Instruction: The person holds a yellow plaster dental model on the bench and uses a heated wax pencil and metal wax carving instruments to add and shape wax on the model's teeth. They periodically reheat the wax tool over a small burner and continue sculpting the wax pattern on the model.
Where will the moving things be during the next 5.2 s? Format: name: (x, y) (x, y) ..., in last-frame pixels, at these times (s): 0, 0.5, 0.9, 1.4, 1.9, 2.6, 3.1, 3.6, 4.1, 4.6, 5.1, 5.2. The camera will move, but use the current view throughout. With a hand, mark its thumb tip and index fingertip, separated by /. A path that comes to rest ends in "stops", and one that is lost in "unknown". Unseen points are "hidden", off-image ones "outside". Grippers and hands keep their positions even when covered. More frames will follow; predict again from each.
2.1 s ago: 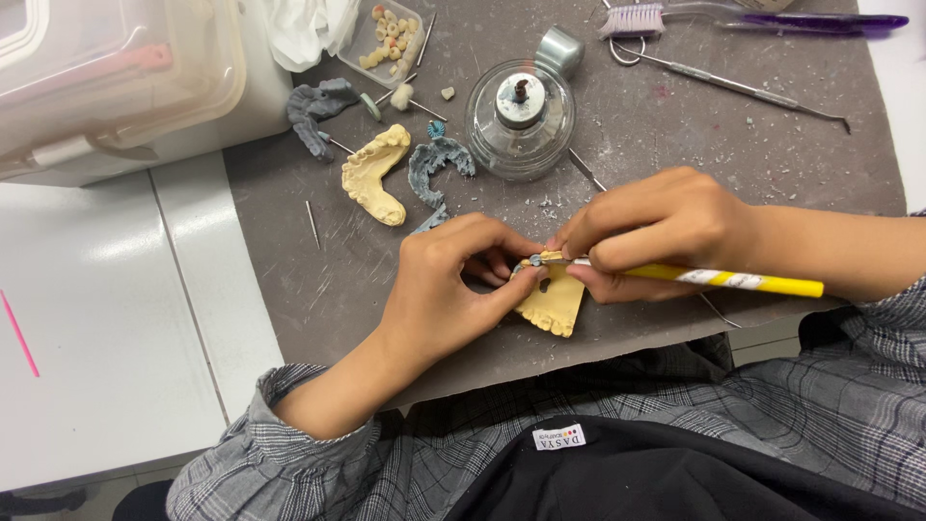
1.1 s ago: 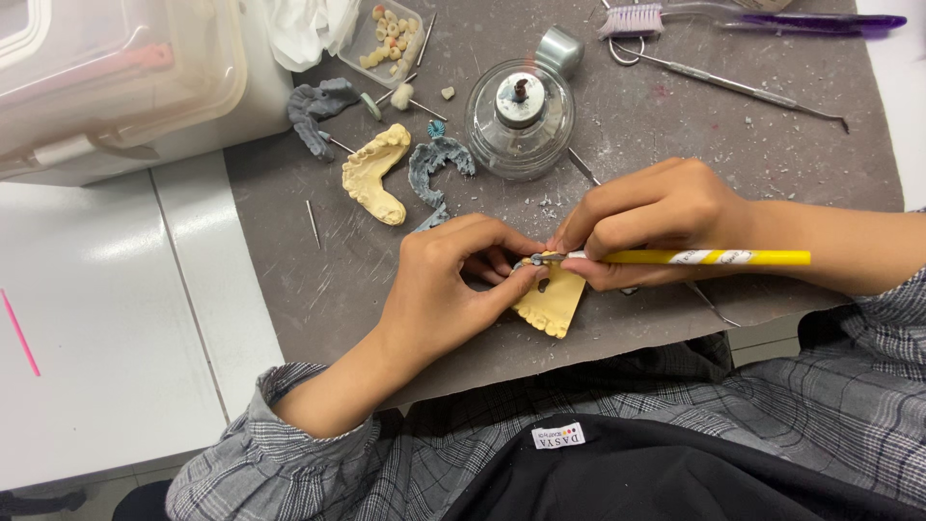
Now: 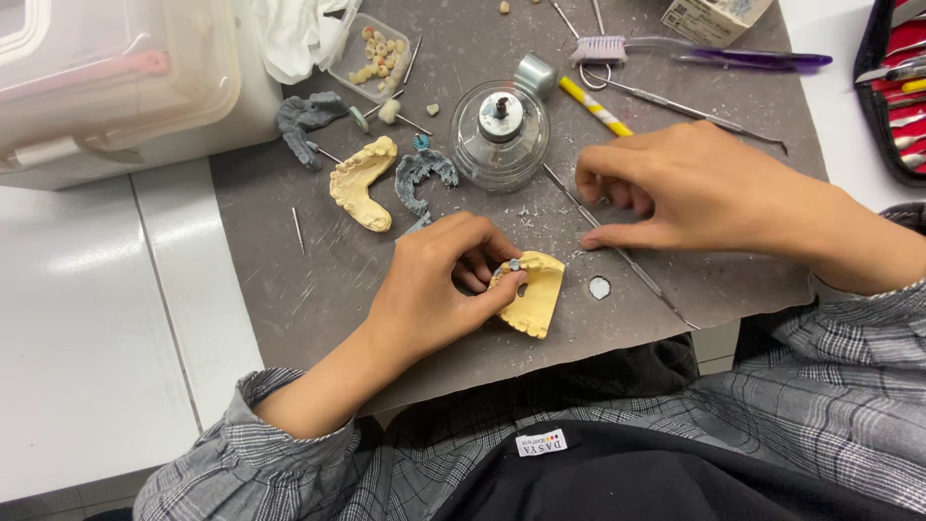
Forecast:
double-ended metal wax carver: (622, 253) (719, 234) (711, 225) (705, 180) (696, 192) (690, 203) (689, 212) (691, 214) (693, 219) (697, 219) (694, 213) (694, 205)
right hand: (593, 231)/(607, 184) (635, 230)/(619, 241) (664, 259)/(640, 245) (581, 241)/(602, 210) (568, 255)/(590, 235) (561, 260)/(585, 243) (561, 266)/(583, 246) (561, 266)/(583, 247) (561, 267)/(584, 248) (560, 265)/(582, 246) (563, 260)/(586, 246) (563, 258)/(586, 244)

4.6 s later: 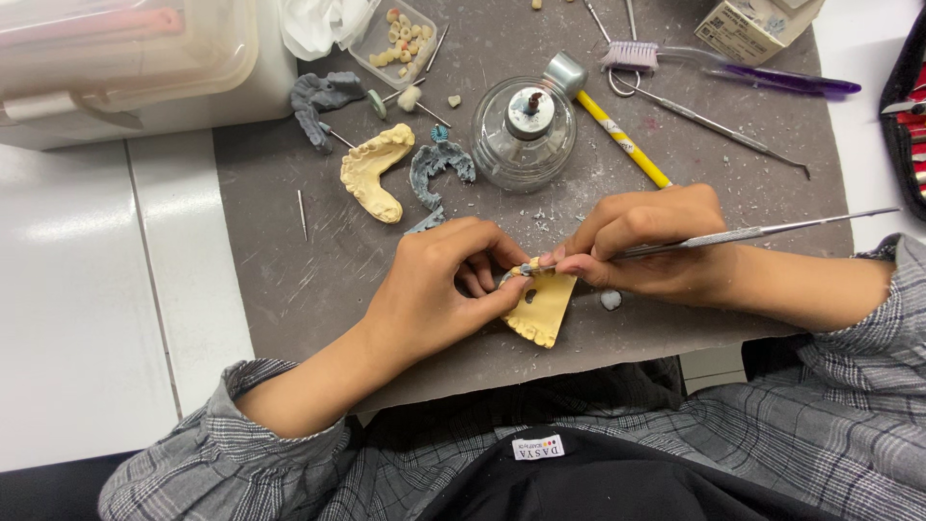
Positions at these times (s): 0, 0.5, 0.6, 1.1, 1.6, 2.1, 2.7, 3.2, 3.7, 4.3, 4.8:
double-ended metal wax carver: (712, 239) (710, 232) (710, 224) (712, 224) (707, 231) (705, 225) (705, 212) (703, 246) (706, 277) stops
right hand: (570, 274)/(595, 256) (574, 268)/(599, 256) (574, 266)/(599, 254) (573, 267)/(599, 255) (572, 271)/(597, 256) (578, 270)/(603, 253) (587, 263)/(595, 244) (577, 273)/(605, 263) (571, 285)/(595, 280) stops

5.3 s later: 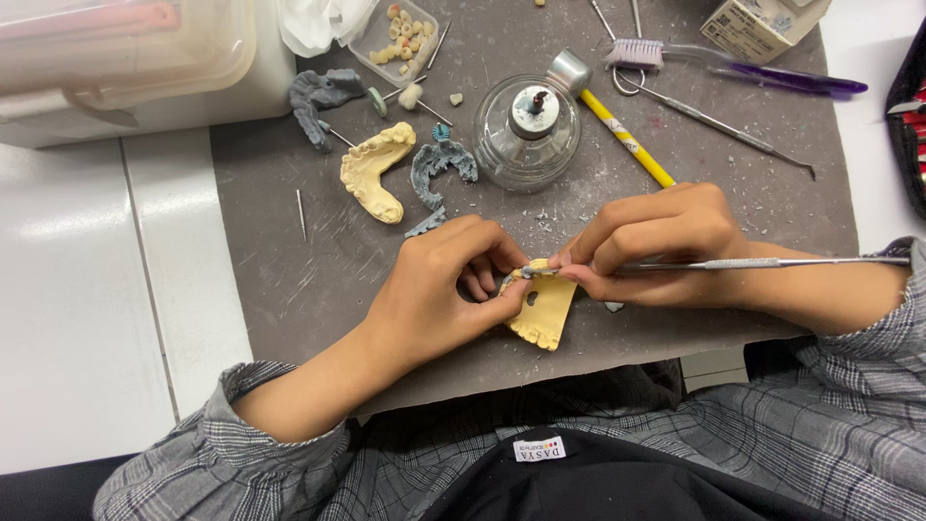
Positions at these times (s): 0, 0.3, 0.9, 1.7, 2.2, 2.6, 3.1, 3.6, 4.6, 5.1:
double-ended metal wax carver: (718, 265) (715, 285) (711, 317) (713, 306) (712, 314) (710, 309) (711, 285) (714, 274) (716, 280) (713, 303)

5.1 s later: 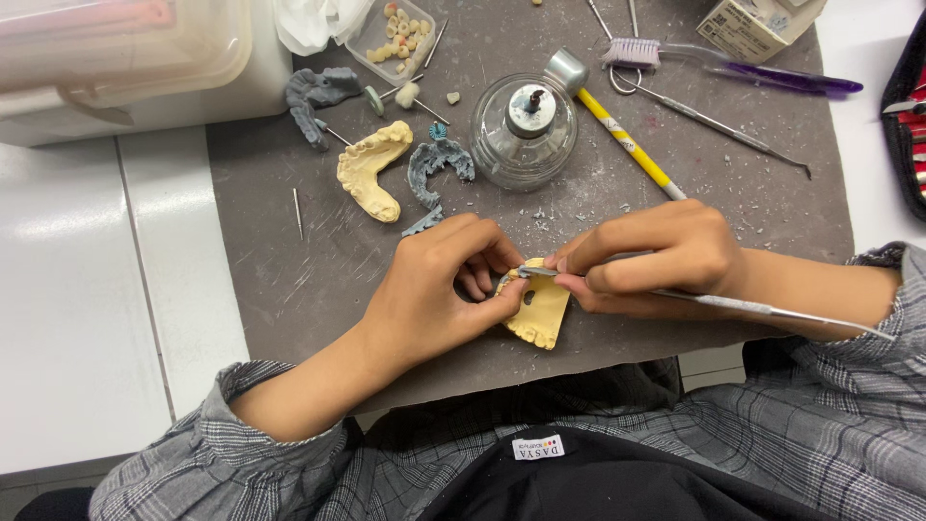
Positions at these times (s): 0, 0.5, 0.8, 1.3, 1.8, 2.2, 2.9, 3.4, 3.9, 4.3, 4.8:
double-ended metal wax carver: (709, 300) (710, 307) (710, 310) (714, 302) (704, 323) (707, 313) (704, 307) (707, 288) (705, 321) (710, 318) (703, 304)

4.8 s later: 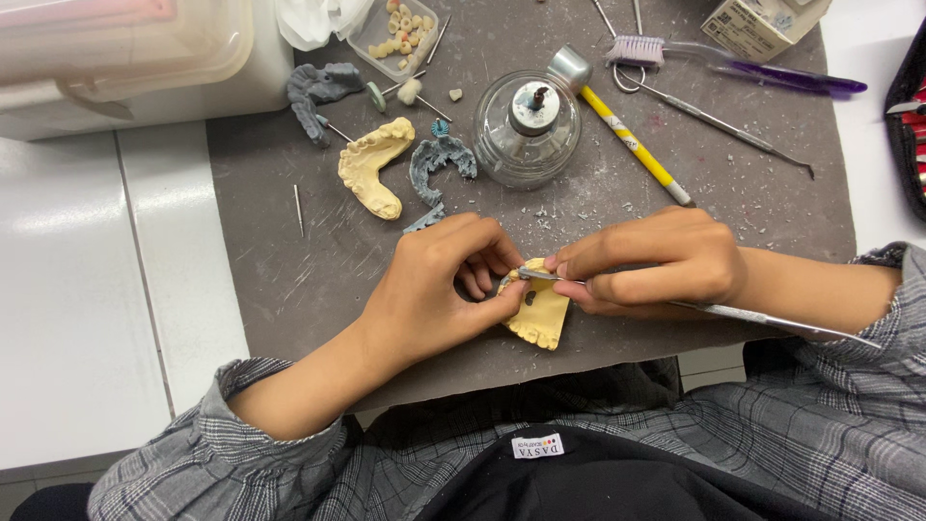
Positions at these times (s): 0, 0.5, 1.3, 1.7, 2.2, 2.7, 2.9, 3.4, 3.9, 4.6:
double-ended metal wax carver: (703, 307) (704, 308) (709, 292) (706, 297) (704, 298) (705, 300) (731, 252) (727, 251) (739, 202) (719, 227)
left hand: (518, 288)/(510, 264) (518, 288)/(508, 265) (520, 292)/(511, 265) (519, 292)/(509, 266) (518, 292)/(509, 265) (518, 295)/(513, 265) (508, 299)/(511, 268) (502, 276)/(500, 277) (521, 367)/(557, 261) (524, 336)/(531, 263)
right hand: (567, 292)/(600, 287) (567, 292)/(598, 288) (573, 289)/(598, 286) (571, 292)/(593, 288) (570, 296)/(590, 287) (570, 282)/(598, 275) (586, 235)/(618, 230) (612, 235)/(615, 206) (592, 249)/(615, 225) (580, 292)/(592, 273)

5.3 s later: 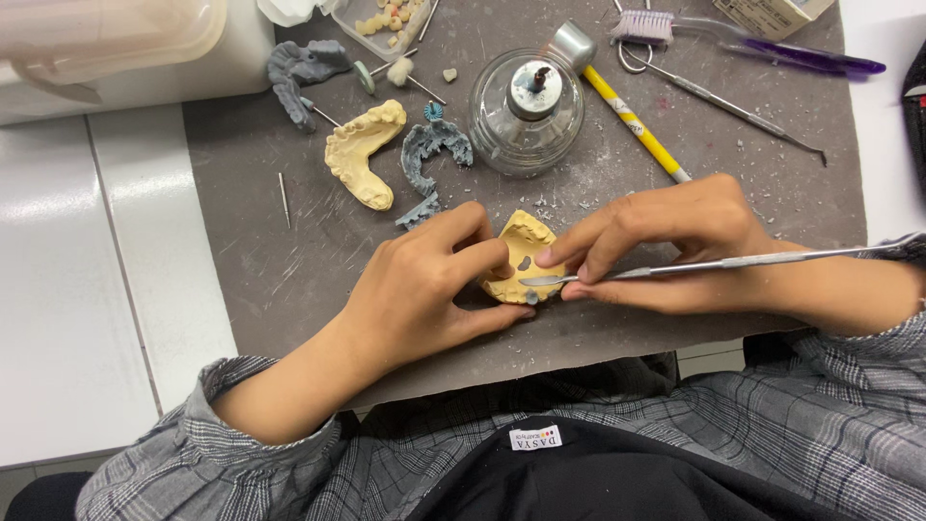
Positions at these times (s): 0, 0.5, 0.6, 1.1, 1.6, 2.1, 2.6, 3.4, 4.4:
double-ended metal wax carver: (723, 263) (728, 268) (728, 268) (728, 271) (728, 270) (728, 269) (733, 277) (728, 309) (732, 291)
left hand: (520, 313)/(500, 264) (524, 312)/(514, 284) (525, 312)/(514, 285) (524, 313)/(510, 285) (524, 311)/(513, 283) stops
right hand: (584, 290)/(594, 274) (578, 299)/(625, 293) (578, 301)/(623, 294) (575, 304)/(624, 296) (577, 301)/(622, 296) (577, 301)/(622, 294) (575, 302)/(612, 294) (573, 319)/(612, 303) (572, 314)/(619, 300)

